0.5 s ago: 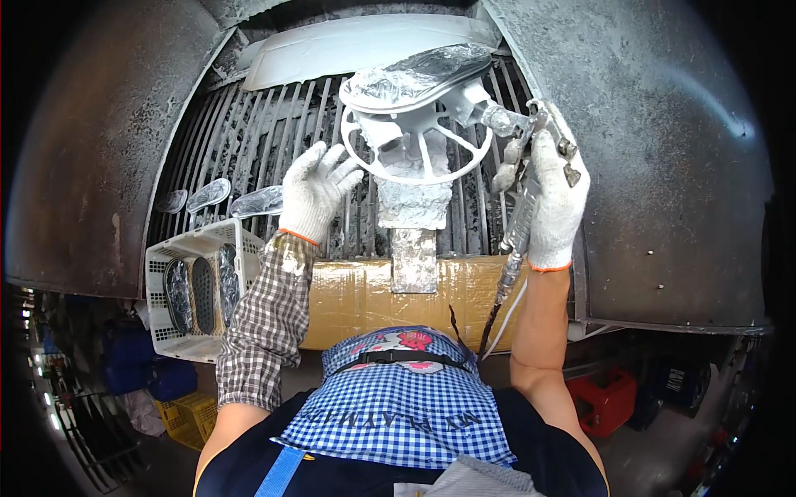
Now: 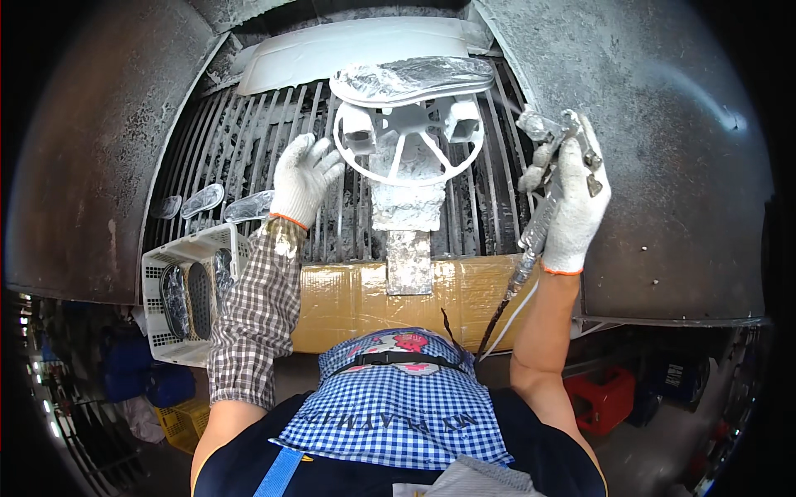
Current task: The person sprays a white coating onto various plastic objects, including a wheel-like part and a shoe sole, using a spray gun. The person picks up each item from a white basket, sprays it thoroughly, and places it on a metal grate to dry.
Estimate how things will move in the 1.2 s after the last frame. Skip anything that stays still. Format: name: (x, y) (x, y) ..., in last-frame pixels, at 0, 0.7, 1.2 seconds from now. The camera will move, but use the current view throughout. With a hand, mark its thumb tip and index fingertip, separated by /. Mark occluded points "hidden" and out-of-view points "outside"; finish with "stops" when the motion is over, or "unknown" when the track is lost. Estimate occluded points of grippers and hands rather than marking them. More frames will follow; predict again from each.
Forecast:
paint-crusted spray gun: (558, 140) (491, 144) (548, 161)
left hand: (302, 139)/(315, 138) (387, 187)/(405, 178) (369, 180)/(387, 174)
right hand: (569, 143)/(575, 116) (491, 155)/(500, 119) (555, 165)/(562, 135)

